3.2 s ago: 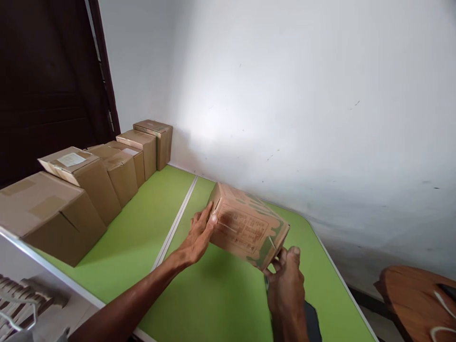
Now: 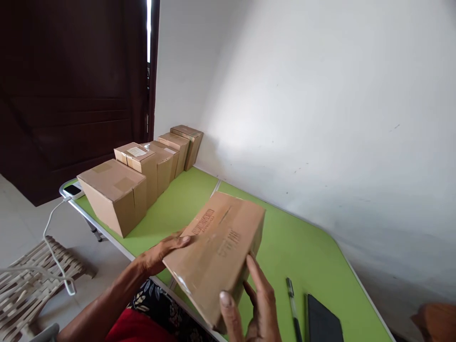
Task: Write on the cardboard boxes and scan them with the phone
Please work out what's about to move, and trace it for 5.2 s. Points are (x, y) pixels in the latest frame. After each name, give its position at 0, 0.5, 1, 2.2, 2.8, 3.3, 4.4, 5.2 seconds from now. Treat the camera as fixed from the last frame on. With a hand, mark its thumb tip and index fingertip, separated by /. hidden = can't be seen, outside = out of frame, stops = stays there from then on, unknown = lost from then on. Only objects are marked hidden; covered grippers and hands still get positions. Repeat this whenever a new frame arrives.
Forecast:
cardboard box with green coconut print: (217, 255) (182, 242) (204, 254) (257, 288) (254, 296) (269, 288) (251, 260) (240, 272)
black and clear pen: (294, 310) (294, 310) (294, 310) hidden hidden hidden outside (342, 307)
left hand: (188, 238)/(203, 235) (156, 224)/(170, 232) (167, 270)/(175, 214) (243, 269)/(235, 211) (257, 250)/(272, 226) (276, 272)/(282, 225) (241, 246)/(243, 203) (243, 257)/(246, 209)

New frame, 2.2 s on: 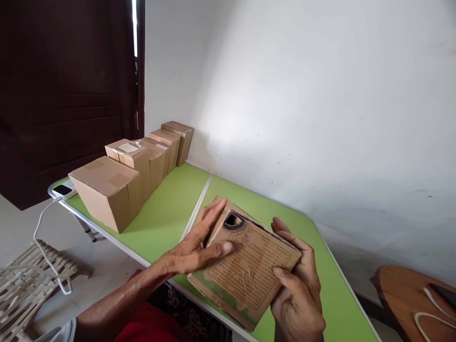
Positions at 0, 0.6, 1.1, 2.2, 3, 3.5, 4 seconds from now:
cardboard box with green coconut print: (246, 263) (243, 269) (255, 262) (240, 240) (231, 251) (238, 249) (240, 247)
black and clear pen: hidden hidden hidden (364, 296) (310, 265) (335, 259) hidden
left hand: (233, 247)/(226, 199) (245, 230)/(257, 209) (261, 247)/(265, 208) (231, 229)/(232, 191) (233, 238)/(235, 197) (233, 240)/(235, 197) (230, 234)/(230, 196)
right hand: (277, 260)/(281, 234) (254, 229)/(277, 228) (265, 223)/(284, 223) (320, 270)/(323, 276) (251, 229)/(251, 229) (295, 218)/(296, 221) (255, 269)/(257, 282)

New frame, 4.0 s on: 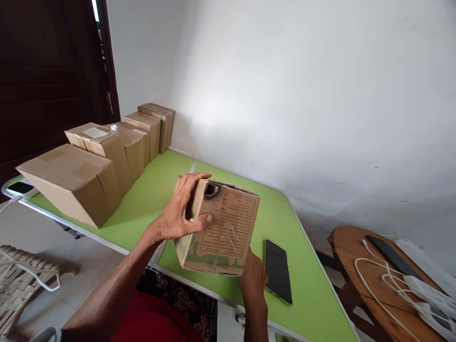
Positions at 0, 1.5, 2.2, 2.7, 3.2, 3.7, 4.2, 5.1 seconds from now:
cardboard box with green coconut print: (221, 228) (189, 223) (190, 222) (215, 224) (217, 224) (214, 225) (193, 227) (229, 178)
black smartphone: (278, 271) hidden (207, 239) (284, 268) (273, 272) (269, 277) (264, 256) (264, 256)
left hand: (211, 217)/(210, 179) (208, 218)/(207, 179) (208, 217)/(207, 176) (206, 212)/(204, 174) (206, 211)/(204, 174) (203, 213)/(201, 177) (180, 227)/(185, 191) (212, 197)/(204, 175)

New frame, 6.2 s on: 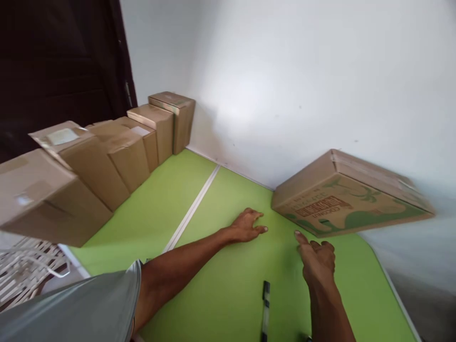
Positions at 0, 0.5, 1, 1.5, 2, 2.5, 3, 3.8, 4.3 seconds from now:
plain cardboard box with corner hole: (46, 201) (46, 201) (68, 212) (116, 276) (141, 267) (143, 281) (178, 303) (172, 318) (176, 296)
left hand: (268, 229)/(264, 214) (128, 269)/(142, 233) outside/(18, 195) outside/(92, 268) (41, 251)/(117, 209) outside/(125, 233) (154, 327)/(178, 230) (176, 278)/(198, 238) (175, 263)/(200, 241)

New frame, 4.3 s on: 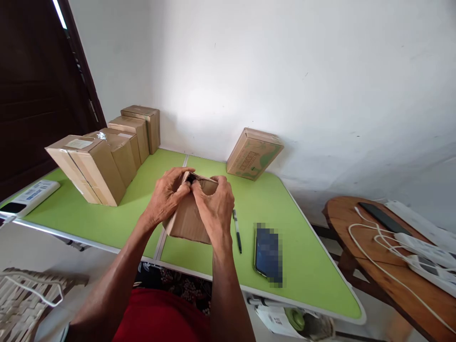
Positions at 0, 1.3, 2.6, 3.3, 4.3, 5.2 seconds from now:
plain cardboard box with corner hole: (191, 211) (183, 217) (183, 213) (182, 212) (187, 210) (188, 209)
black and clear pen: (237, 231) (237, 231) (224, 206) (189, 201) (227, 218) (212, 244)
left hand: (187, 183)/(196, 174) (178, 183)/(186, 180) (171, 184)/(176, 179) (186, 208)/(179, 176) (183, 203)/(178, 181) (185, 202)/(179, 181)
right hand: (196, 182)/(208, 180) (187, 186)/(202, 185) (209, 191)/(211, 192) (181, 197)/(180, 195) (230, 228)/(230, 233) (254, 250)/(280, 267)

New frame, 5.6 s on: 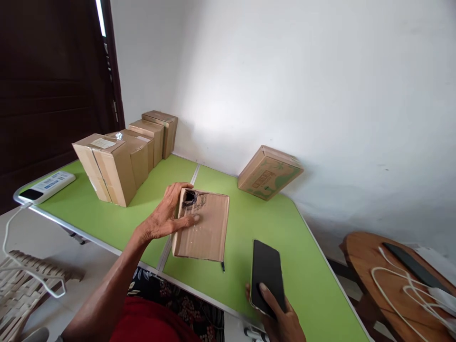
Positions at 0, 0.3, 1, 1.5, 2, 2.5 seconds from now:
plain cardboard box with corner hole: (202, 225) (195, 224) (185, 220) (202, 227) stops
black smartphone: (267, 277) (224, 262) (195, 252) (260, 247) (235, 238) (230, 236)
left hand: (200, 215)/(195, 190) (199, 217)/(195, 191) (195, 223)/(195, 194) (199, 219)/(194, 192) stops
right hand: (259, 280)/(260, 277) (208, 278)/(205, 253) (190, 269)/(197, 248) (263, 246)/(256, 243) (235, 236)/(236, 242) (230, 236)/(231, 238)

